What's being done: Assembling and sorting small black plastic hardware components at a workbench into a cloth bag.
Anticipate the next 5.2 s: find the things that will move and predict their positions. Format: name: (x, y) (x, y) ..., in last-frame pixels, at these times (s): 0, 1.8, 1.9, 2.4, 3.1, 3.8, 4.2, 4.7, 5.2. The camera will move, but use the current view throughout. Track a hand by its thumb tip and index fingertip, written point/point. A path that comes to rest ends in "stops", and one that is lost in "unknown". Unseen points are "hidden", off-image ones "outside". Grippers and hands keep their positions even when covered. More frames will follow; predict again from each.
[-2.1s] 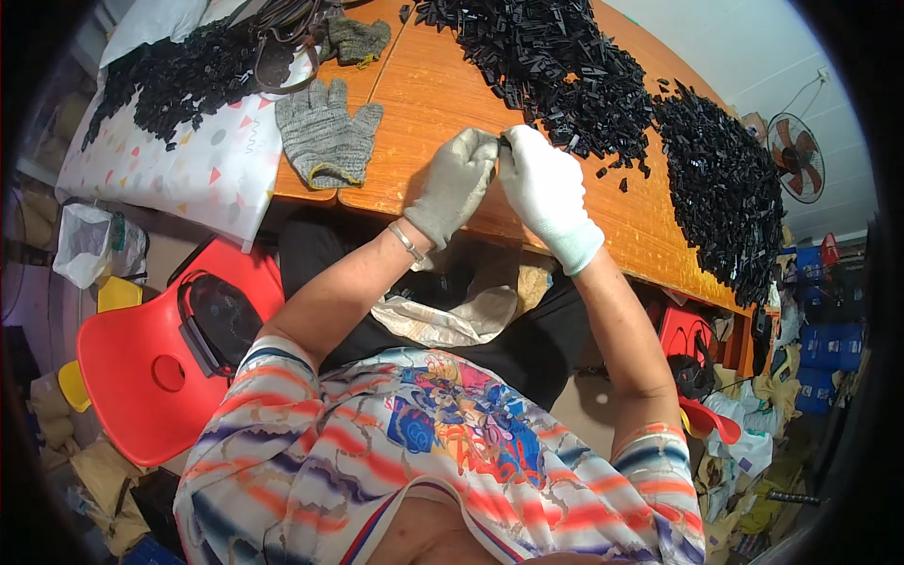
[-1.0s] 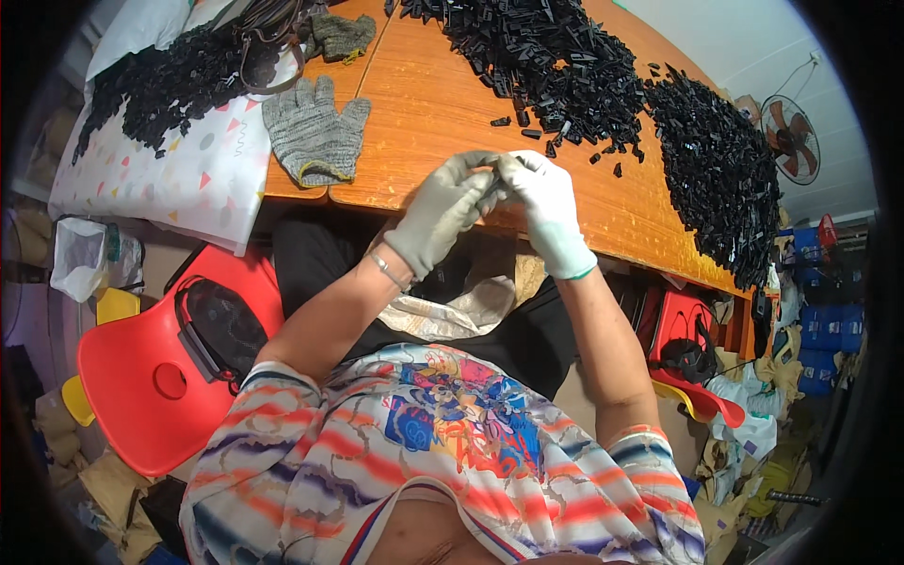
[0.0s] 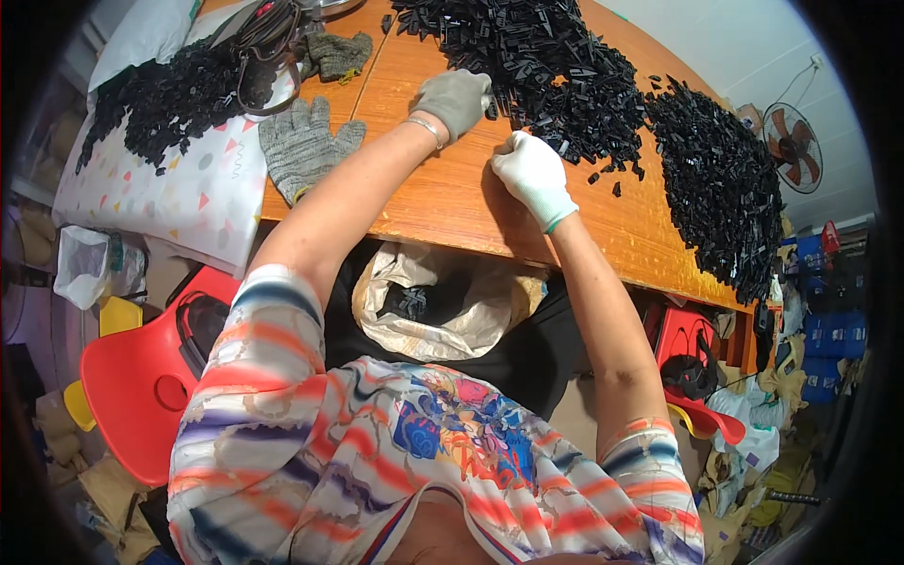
black plastic clip body: (490, 107) (491, 145) (492, 147) (487, 153) (489, 158) hidden hidden hidden hidden
black plastic clip body: hidden hidden hidden hidden (491, 108) (491, 108) (503, 106) (477, 109) (492, 148)
small black plastic cap: hidden hidden hidden hidden hidden (529, 154) (524, 147) (515, 152) (512, 139)
left hand: (481, 96)/(477, 94) (486, 148)/(491, 157) (485, 151)/(490, 159) (478, 153)/(481, 158) (479, 167)/(484, 161) (437, 264)/(437, 245) (495, 106)/(493, 100) (464, 111)/(460, 105) (491, 157)/(491, 151)
right hand: (493, 151)/(506, 153) (508, 148)/(511, 139) (504, 152)/(508, 142) (487, 163)/(493, 155) (514, 158)/(507, 146) (526, 178)/(525, 174) (522, 155)/(527, 149) (519, 154)/(516, 154) (518, 148)/(512, 139)

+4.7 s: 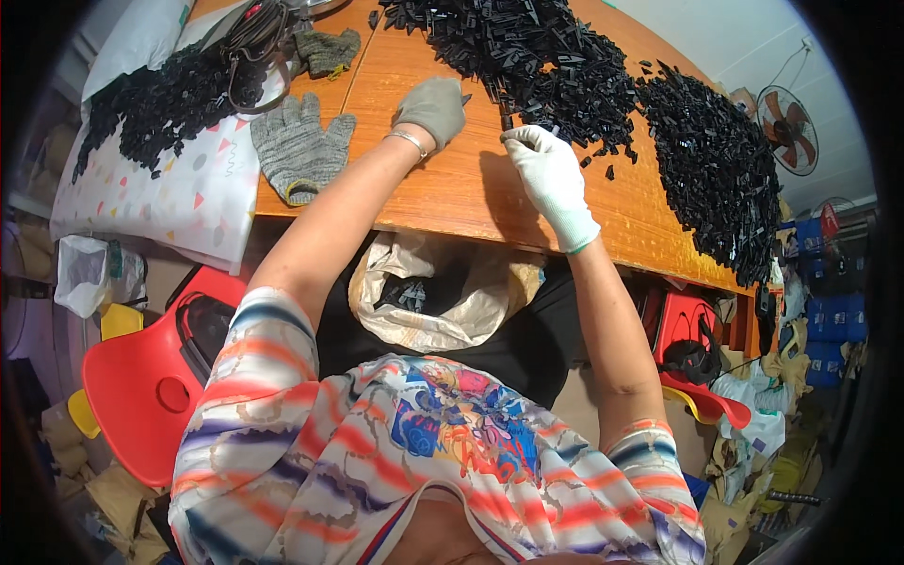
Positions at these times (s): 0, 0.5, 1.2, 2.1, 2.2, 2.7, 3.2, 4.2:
black plastic clip body: (466, 99) (481, 135) (479, 139) (478, 148) (474, 148) (485, 148) (494, 162) hidden
small black plastic cap: (504, 138) (499, 124) (502, 125) (487, 146) (483, 144) hidden hidden hidden
left hand: (453, 101)/(449, 96) (480, 143)/(480, 138) (482, 143)/(486, 143) (471, 147)/(479, 157) (469, 148)/(475, 162) (478, 142)/(482, 164) (478, 164)/(485, 173) (520, 129)/(500, 108)
right hand: (508, 140)/(506, 141) (506, 133)/(500, 125) (507, 138)/(505, 127) (487, 149)/(493, 140) (482, 151)/(490, 142) (488, 151)/(495, 147) (514, 158)/(501, 166) (531, 152)/(544, 152)

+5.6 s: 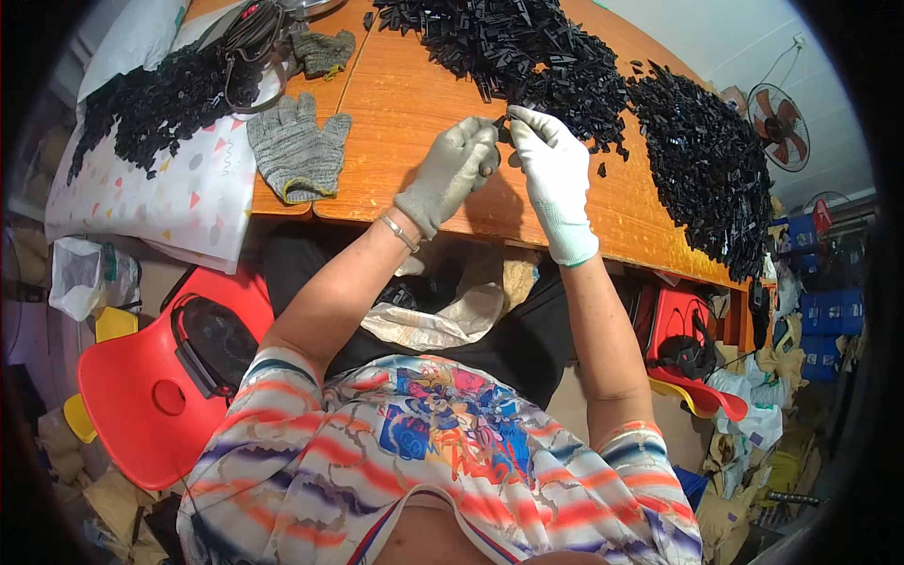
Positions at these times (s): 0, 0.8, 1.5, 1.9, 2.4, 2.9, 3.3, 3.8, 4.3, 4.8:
black plastic clip body: (499, 123) (499, 134) (499, 143) (465, 220) hidden hidden hidden hidden hidden hidden
black plastic clip body: hidden hidden hidden hidden (488, 98) (484, 111) (465, 128) (474, 133) (474, 142) (474, 144)
small black plastic cap: hidden hidden hidden (517, 142) (521, 142) (505, 148) (490, 127) (485, 126) (480, 139) hidden
left hand: (491, 130)/(502, 136) (486, 132)/(493, 151) (487, 147)/(494, 144) (462, 235)/(467, 211) (475, 100)/(486, 91) (477, 110)/(475, 98) (458, 127)/(475, 129) (467, 138)/(481, 143) (469, 145)/(477, 153) (467, 138)/(482, 157)
right hand: (517, 123)/(512, 113) (496, 142)/(501, 138) (528, 134)/(506, 136) (484, 201)/(483, 215) (520, 149)/(521, 139) (508, 151)/(508, 149) (498, 129)/(493, 127) (493, 130)/(489, 122) (482, 145)/(485, 139) (478, 148)/(486, 147)

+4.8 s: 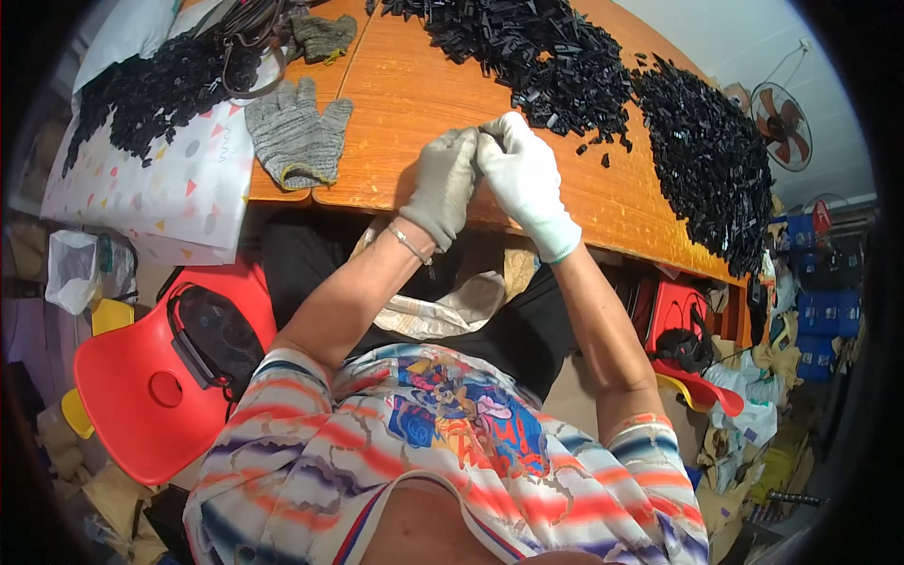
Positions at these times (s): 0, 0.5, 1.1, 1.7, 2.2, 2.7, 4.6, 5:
black plastic clip body: (479, 130) (491, 130) (459, 229) hidden hidden hidden hidden hidden
black plastic clip body: hidden hidden hidden hidden hidden (444, 85) (462, 123) (465, 123)
small black plastic cap: hidden hidden hidden (490, 117) (482, 105) (504, 140) (497, 127) (485, 112)
left hand: (472, 123)/(487, 143) (484, 137)/(493, 142) (447, 239)/(456, 214) (443, 72)/(451, 59) (457, 66)/(458, 58) (424, 82)/(434, 68) (456, 123)/(471, 128) (459, 123)/(471, 129)
right hand: (482, 134)/(491, 134) (526, 118)/(511, 125) (498, 172)/(496, 182) (530, 116)/(525, 105) (487, 118)/(487, 111) (498, 140)/(508, 140) (493, 138)/(493, 142) (487, 117)/(481, 114)

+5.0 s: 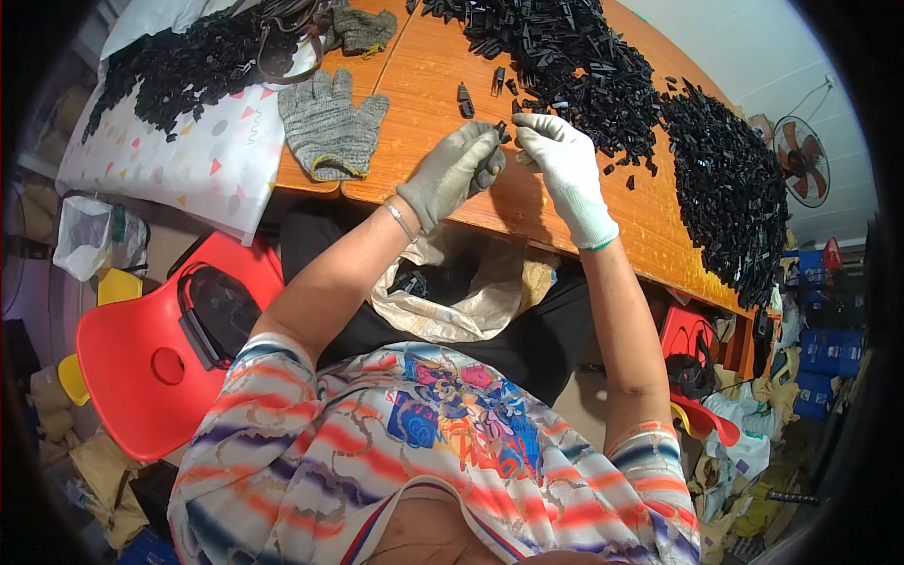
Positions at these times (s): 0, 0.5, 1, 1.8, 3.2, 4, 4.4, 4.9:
black plastic clip body: (499, 133) (503, 132) (507, 136) (541, 134) hidden hidden hidden hidden
black plastic clip body: (465, 100) (465, 100) (465, 100) (465, 100) (468, 99) (491, 103) (508, 111) (513, 121)
small black plastic cap: hidden hidden hidden hidden (531, 128) (522, 150) (520, 110) (526, 117)
left hand: (493, 132)/(504, 139) (497, 136)/(504, 140) (504, 140)/(509, 147) (529, 133)/(537, 144) (473, 101)/(460, 89) (488, 114)/(480, 102) (500, 117)/(507, 126) (508, 127)/(512, 133)
right hand: (521, 128)/(515, 125) (517, 129)/(512, 123) (515, 137)/(517, 133) (552, 128)/(545, 132) (537, 130)/(542, 128) (517, 153)/(525, 149) (520, 121)/(522, 119) (520, 122)/(527, 116)

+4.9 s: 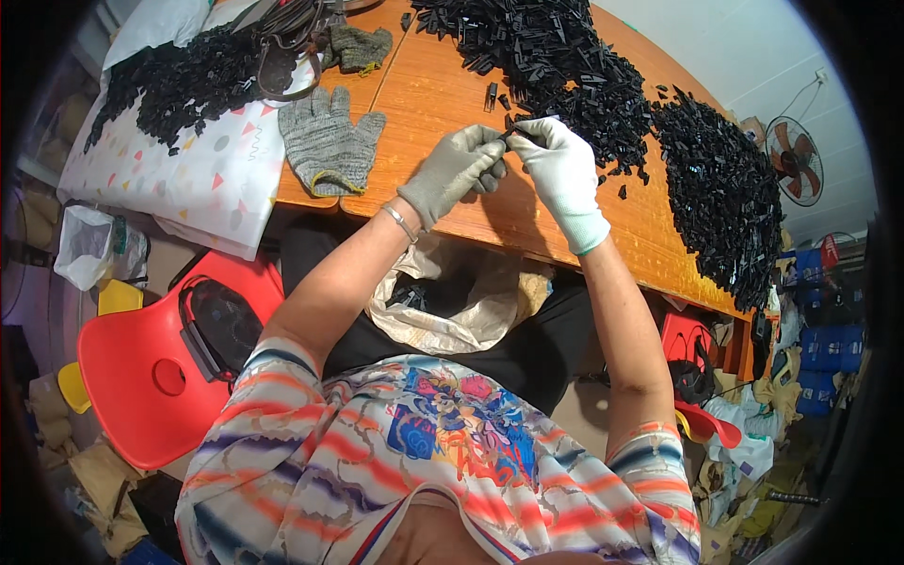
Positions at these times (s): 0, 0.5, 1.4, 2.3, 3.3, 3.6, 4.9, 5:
black plastic clip body: (490, 96) (490, 96) (490, 96) (490, 96) (475, 96) (484, 129) (498, 134) (495, 134)
small black plastic cap: hidden hidden hidden hidden (547, 148) (509, 122) stops
left hand: (499, 142)/(504, 147) (497, 140)/(502, 158) (493, 143)/(501, 154) (441, 263)/(449, 246) (472, 104)/(461, 96) (496, 147)/(490, 131) (489, 143)/(495, 149) (489, 142)/(495, 150)
right hand: (511, 136)/(518, 130) (502, 149)/(512, 146) (520, 152)/(519, 138) (534, 177)/(531, 178) (539, 153)/(549, 153) (511, 134)/(512, 132) (512, 132)/(510, 124) (509, 135)/(507, 126)

